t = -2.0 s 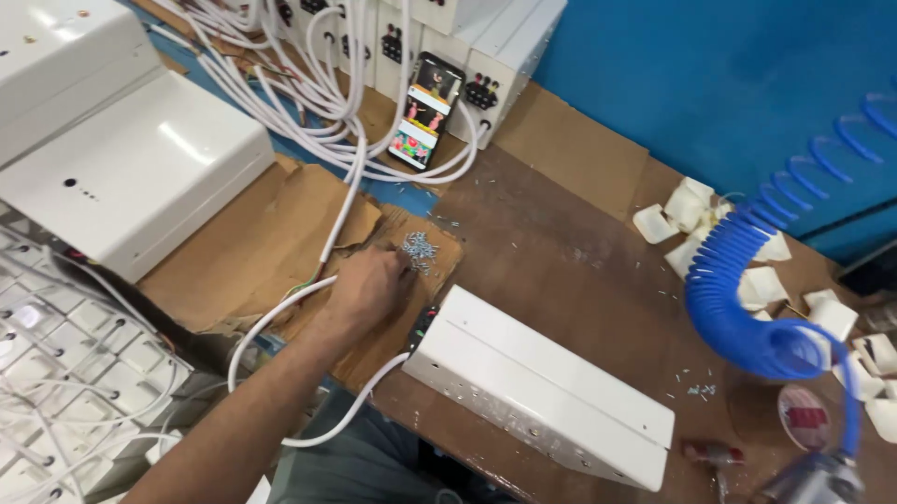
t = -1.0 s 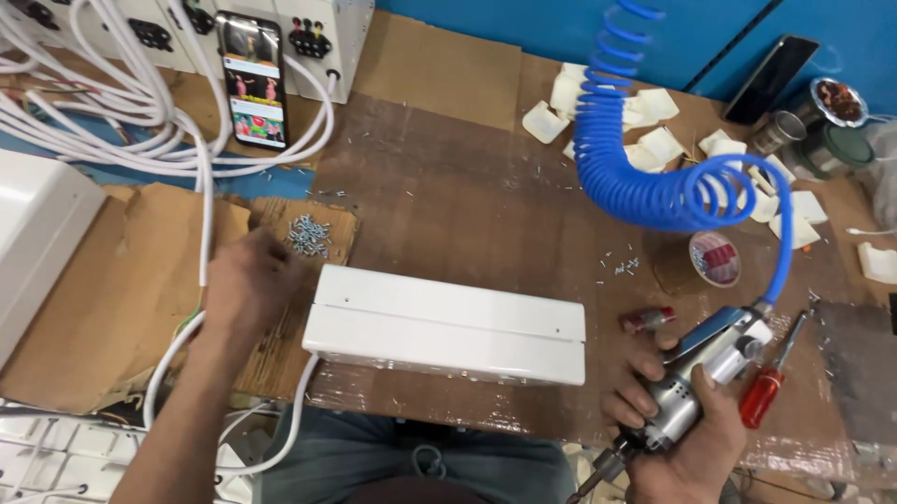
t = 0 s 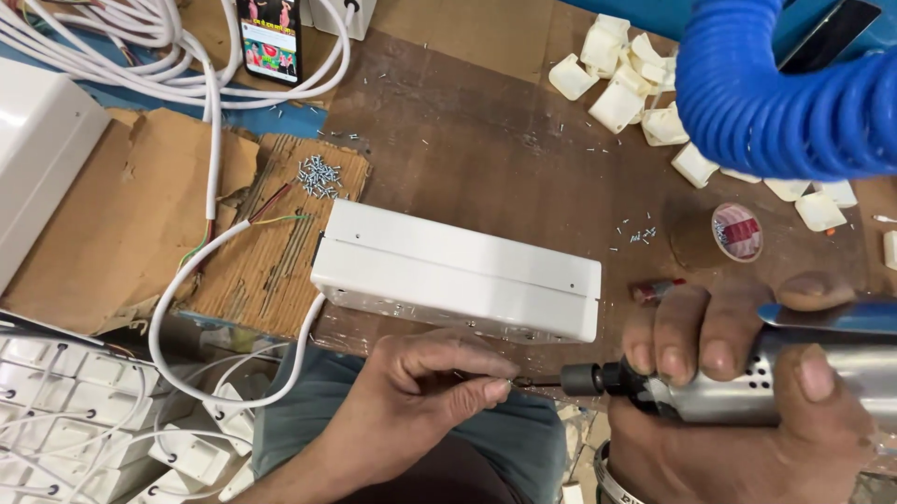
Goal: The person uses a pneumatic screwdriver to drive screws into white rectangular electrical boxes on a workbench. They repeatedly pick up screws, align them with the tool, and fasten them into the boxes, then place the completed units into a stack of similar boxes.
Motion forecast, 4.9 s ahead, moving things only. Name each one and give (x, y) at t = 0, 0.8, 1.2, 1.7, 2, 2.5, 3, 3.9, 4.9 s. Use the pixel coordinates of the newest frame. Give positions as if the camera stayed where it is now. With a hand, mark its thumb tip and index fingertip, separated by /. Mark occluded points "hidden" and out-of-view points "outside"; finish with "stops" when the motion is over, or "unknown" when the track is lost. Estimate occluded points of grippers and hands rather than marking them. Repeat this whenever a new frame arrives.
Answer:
silver pneumatic screwdriver with blue coiled hose: (778, 375) (803, 285) (793, 200) (763, 201) (755, 208) (761, 211) (764, 206) (747, 212) (726, 302)
small silver screw: (514, 382) (573, 299) hidden hidden hidden hidden hidden hidden hidden
left hand: (499, 394)/(512, 377) (568, 313)/(587, 257) (572, 288)/(589, 218) (571, 339)/(560, 267) (570, 336)/(564, 266) (573, 288)/(561, 277) (574, 290)/(565, 276) (565, 293)/(561, 272) (292, 194)/(289, 191)
right hand: (826, 359)/(794, 340) (789, 267)/(797, 227) (700, 193)/(716, 166) (633, 219)/(652, 183) (621, 221)/(642, 188) (618, 224)/(646, 194) (617, 218)/(649, 193) (612, 219)/(647, 198) (773, 258)/(756, 287)

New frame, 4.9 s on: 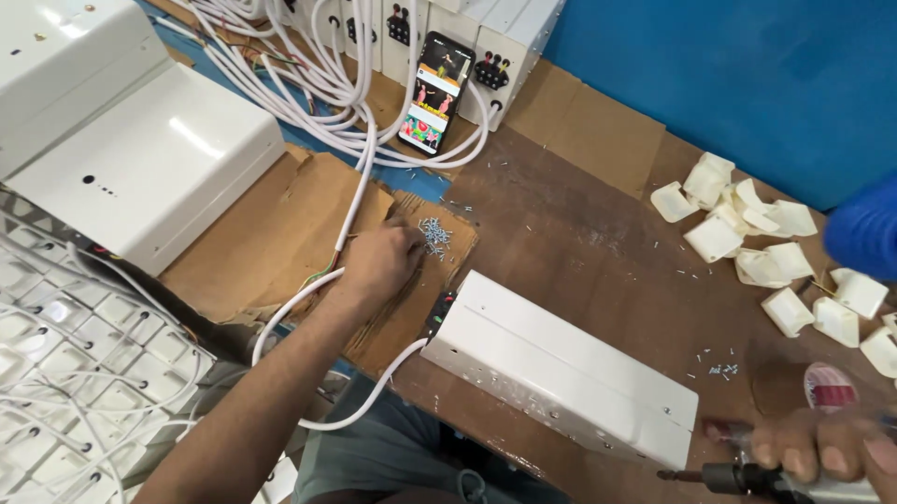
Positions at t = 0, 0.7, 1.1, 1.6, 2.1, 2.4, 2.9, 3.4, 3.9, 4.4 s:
silver pneumatic screwdriver with blue coiled hose: (827, 487) outside (824, 470) (778, 444) (769, 445) (707, 311) (656, 246) (632, 240) (619, 253) (607, 246)
small silver screw: hidden hidden (531, 407) (525, 404) (526, 414) (502, 336) (483, 312) (484, 309) hidden hidden
left hand: (422, 248)/(419, 245) (449, 240)/(448, 231) (510, 410)/(530, 399) (506, 410)/(527, 404) (514, 423)/(522, 403) (506, 347)/(506, 287) (498, 326)/(468, 246) stops
right hand: (891, 456)/(867, 482) outside (879, 455)/(855, 467) (808, 442)/(806, 408) (800, 463)/(786, 405) (636, 283)/(679, 238) (581, 246)/(608, 214) (546, 247)/(571, 211) (528, 258)/(555, 239) (509, 263)/(527, 239)

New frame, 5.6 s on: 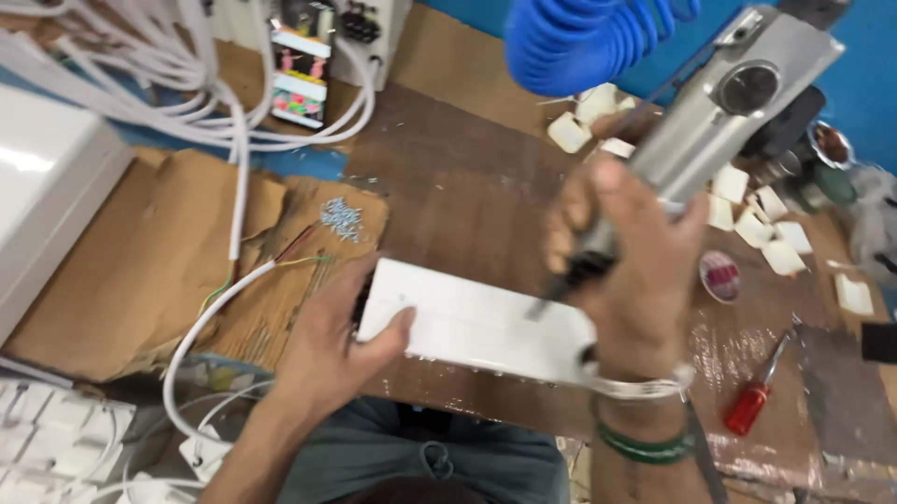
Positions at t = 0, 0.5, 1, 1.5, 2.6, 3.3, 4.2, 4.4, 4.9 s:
silver pneumatic screwdriver with blue coiled hose: (687, 147) (638, 340) (638, 340) (638, 340) (638, 340) (638, 340) (660, 386) (667, 400) (766, 409)
white rectangular electrical box with cable: (479, 322) (502, 368) (482, 409) (481, 409) (502, 319) (485, 313) stops
left hand: (407, 319)/(380, 254) (410, 374)/(382, 297) (375, 467)/(354, 352) (397, 388)/(348, 336) (543, 391)/(520, 283) (536, 373)/(515, 276) (321, 216)/(320, 208) (333, 225)/(333, 220) (407, 309)/(418, 293)
right hand: (596, 178)/(601, 165) (600, 345)/(625, 324) (585, 377)/(546, 395) (568, 431)/(555, 389) (665, 343)/(603, 306) (658, 311)/(596, 301) unknown

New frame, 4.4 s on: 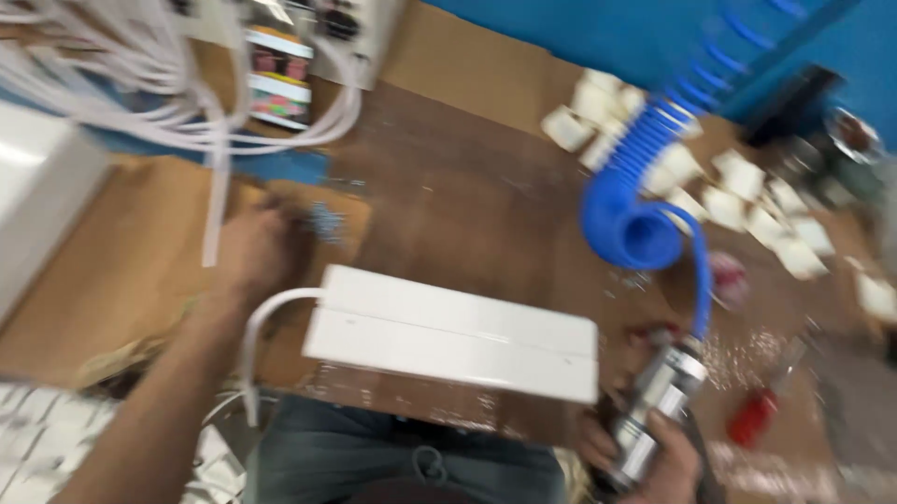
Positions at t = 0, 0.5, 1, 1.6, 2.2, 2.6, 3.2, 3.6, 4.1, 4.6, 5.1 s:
silver pneumatic screwdriver with blue coiled hose: (656, 409) (753, 431) (747, 475) (795, 473) (778, 370) (755, 388) (782, 359) (776, 367) (759, 371) (765, 373) (753, 364)
white rectangular electrical box with cable: (453, 336) (453, 336) (453, 336) (453, 336) (439, 325) (447, 329) (437, 332) (438, 334) (434, 335) (437, 331) (437, 327)
small silver screw: hidden hidden (511, 454) (538, 457) hidden hidden hidden hidden hidden hidden hidden
left hand: (303, 232)/(304, 226) (361, 329)/(372, 313) (498, 464)/(508, 450) (532, 470)/(536, 424) (566, 358)/(571, 289) (576, 382)/(580, 300) (570, 398)/(561, 337) (575, 388)/(556, 349) (565, 373)/(550, 351) (570, 398)/(549, 344) (572, 399)/(550, 343)
right hand: (660, 416)/(623, 380) (750, 426)/(723, 380) (787, 451)/(793, 429) (752, 477)/(753, 422) (695, 341)/(722, 313) (674, 365)/(703, 338) (675, 348)/(691, 308) (672, 349)/(694, 308) (633, 345)/(674, 308) (634, 345)/(668, 323) (639, 343)/(659, 309)

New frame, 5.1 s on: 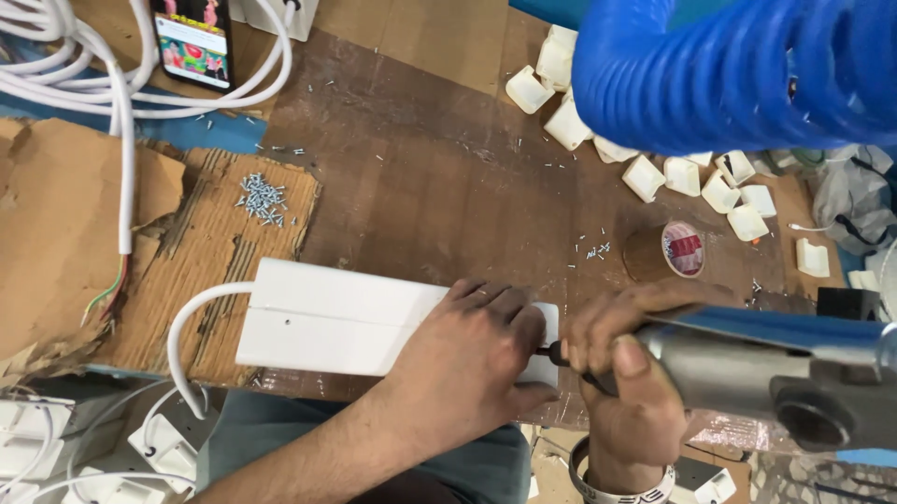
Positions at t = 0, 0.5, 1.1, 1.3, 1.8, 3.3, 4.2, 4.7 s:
silver pneumatic screwdriver with blue coiled hose: (743, 375) (657, 355) (704, 387) (707, 374) (696, 400) (454, 316) (393, 334) (371, 343)
white rectangular electrical box with cable: (398, 323) (414, 350) (414, 350) (414, 350) (414, 350) (375, 381) (393, 351) (373, 360)
small silver screw: hidden hidden hidden hidden (188, 211) (240, 373) (244, 355) (227, 361)
left hand: (546, 402)/(522, 342) (211, 209)/(210, 186) (221, 201)/(219, 202) (231, 209)/(221, 203) (184, 220)/(177, 206) (294, 362)/(208, 289) (318, 331)/(286, 315) (301, 332)/(258, 337)
right hand: (624, 355)/(644, 313) (681, 204)/(671, 192) (720, 352)/(695, 347) (694, 344)/(683, 339) (698, 372)/(692, 332) (328, 315)/(370, 221) (273, 361)/(308, 253) (263, 380)/(284, 285)

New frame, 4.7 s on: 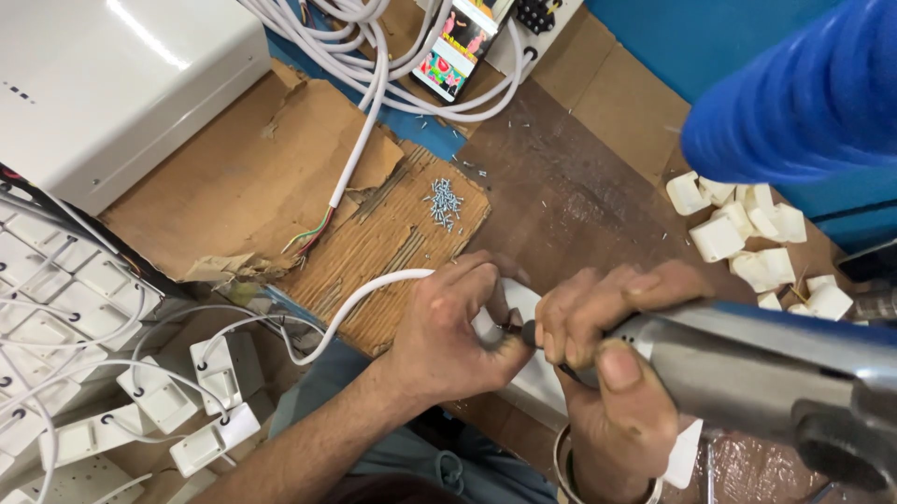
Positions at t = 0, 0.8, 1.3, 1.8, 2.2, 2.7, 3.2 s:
silver pneumatic screwdriver with blue coiled hose: (750, 375) (739, 349) (762, 339) (747, 335) (730, 316) (734, 315) (735, 343)
right hand: (613, 362)/(637, 298) (650, 350)/(676, 280) (725, 341)/(730, 283) (687, 343)/(693, 281) (630, 344)/(630, 267) (633, 343)/(636, 273) (616, 351)/(629, 296)

